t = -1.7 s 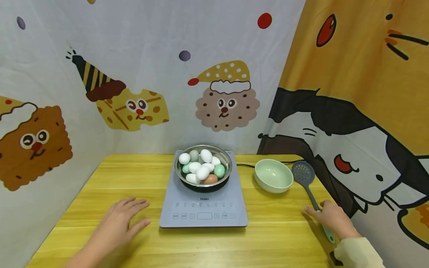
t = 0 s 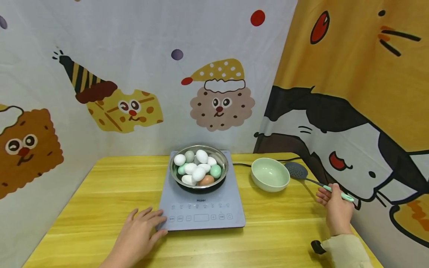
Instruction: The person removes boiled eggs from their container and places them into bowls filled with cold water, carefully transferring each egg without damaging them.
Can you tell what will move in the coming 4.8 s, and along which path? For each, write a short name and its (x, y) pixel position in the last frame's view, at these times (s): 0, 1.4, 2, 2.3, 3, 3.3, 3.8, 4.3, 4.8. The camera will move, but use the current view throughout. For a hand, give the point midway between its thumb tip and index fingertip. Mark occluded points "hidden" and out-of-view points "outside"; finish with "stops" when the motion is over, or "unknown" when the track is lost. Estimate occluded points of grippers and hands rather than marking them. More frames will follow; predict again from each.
gray slotted spoon with mint handle: (314, 182) (225, 151) (224, 155) (225, 154) (220, 155) (220, 155) (224, 158) stops
white egg: (202, 156) (202, 156) (197, 161) (196, 162) (190, 164) stops
right hand: (335, 184) (241, 160) (244, 159) (246, 154) (240, 152) (235, 150) (244, 152) (242, 155) (241, 150)

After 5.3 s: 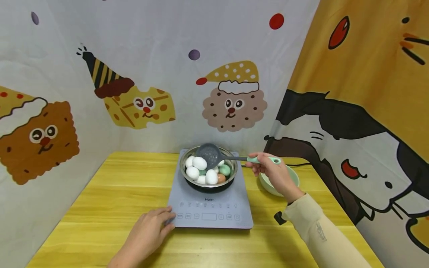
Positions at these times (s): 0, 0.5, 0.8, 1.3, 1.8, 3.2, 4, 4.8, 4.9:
gray slotted spoon with mint handle: (234, 158) (236, 159) (237, 161) (239, 164) (252, 161) (307, 179) (308, 183) (305, 181) (304, 181)
white egg: (200, 163) (205, 163) (207, 162) (207, 163) (219, 159) (273, 169) (275, 177) stops
right hand: (254, 157) (259, 154) (263, 155) (268, 159) (282, 157) (345, 180) (338, 182) (327, 181) (326, 181)

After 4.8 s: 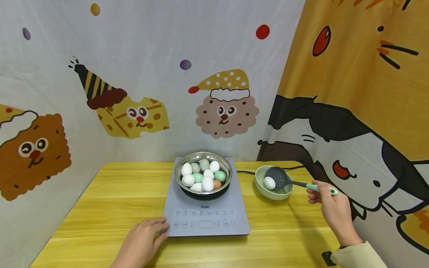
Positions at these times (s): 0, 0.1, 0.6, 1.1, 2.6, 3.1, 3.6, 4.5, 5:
gray slotted spoon with mint handle: (298, 183) (296, 183) (294, 181) (284, 180) (237, 177) (237, 180) (238, 179) (253, 171) (303, 181)
white egg: (207, 184) (207, 184) (207, 184) (207, 184) (206, 184) (205, 184) (206, 182) (221, 167) (269, 172)
right hand: (318, 182) (317, 182) (311, 186) (293, 199) (266, 185) (269, 180) (271, 173) (289, 170) (334, 183)

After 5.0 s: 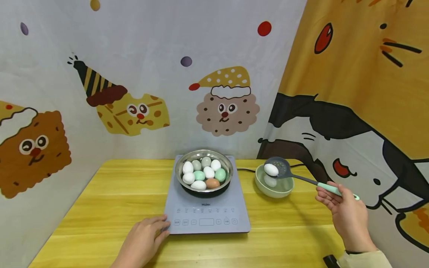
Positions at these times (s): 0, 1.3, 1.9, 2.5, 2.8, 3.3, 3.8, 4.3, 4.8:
gray slotted spoon with mint handle: (304, 179) (307, 181) (300, 182) (236, 172) (216, 172) (208, 183) (206, 181) (212, 175) (213, 179)
white egg: (271, 170) (282, 174) (272, 185) stops
right hand: (335, 181) (332, 188) (319, 191) (260, 187) (230, 187) (219, 203) (220, 200) (230, 181) (236, 184)

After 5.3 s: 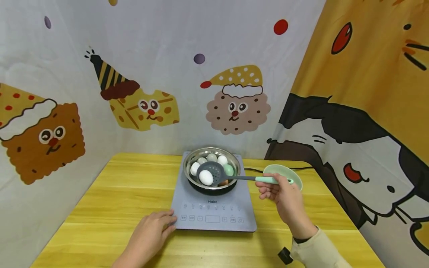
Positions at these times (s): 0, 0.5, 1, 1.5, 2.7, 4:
gray slotted spoon with mint handle: (238, 178) (265, 169) (312, 179) (312, 184) (273, 170) (236, 180)
white egg: (206, 177) (233, 164) (279, 168) (287, 177) stops
right hand: (269, 173) (300, 169) (343, 183) (333, 194) (295, 199) (259, 189)

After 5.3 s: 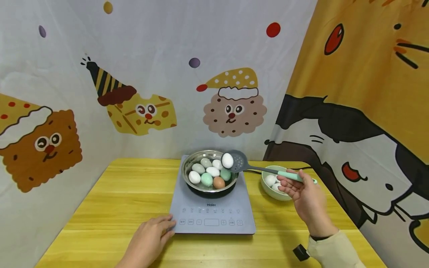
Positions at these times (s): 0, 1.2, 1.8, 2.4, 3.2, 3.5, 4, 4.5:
gray slotted spoon with mint handle: (260, 169) (317, 184) (315, 176) (222, 173) (213, 179) (225, 178) (238, 180) (248, 180)
white egg: (227, 160) (288, 175) (277, 177) stops
white egg: (194, 177) (194, 177) (194, 177) (194, 177) (194, 179) (195, 180) (204, 178) (216, 176)
right hand: (294, 170) (343, 190) (337, 184) (239, 187) (231, 189) (252, 179) (269, 178) (282, 178)

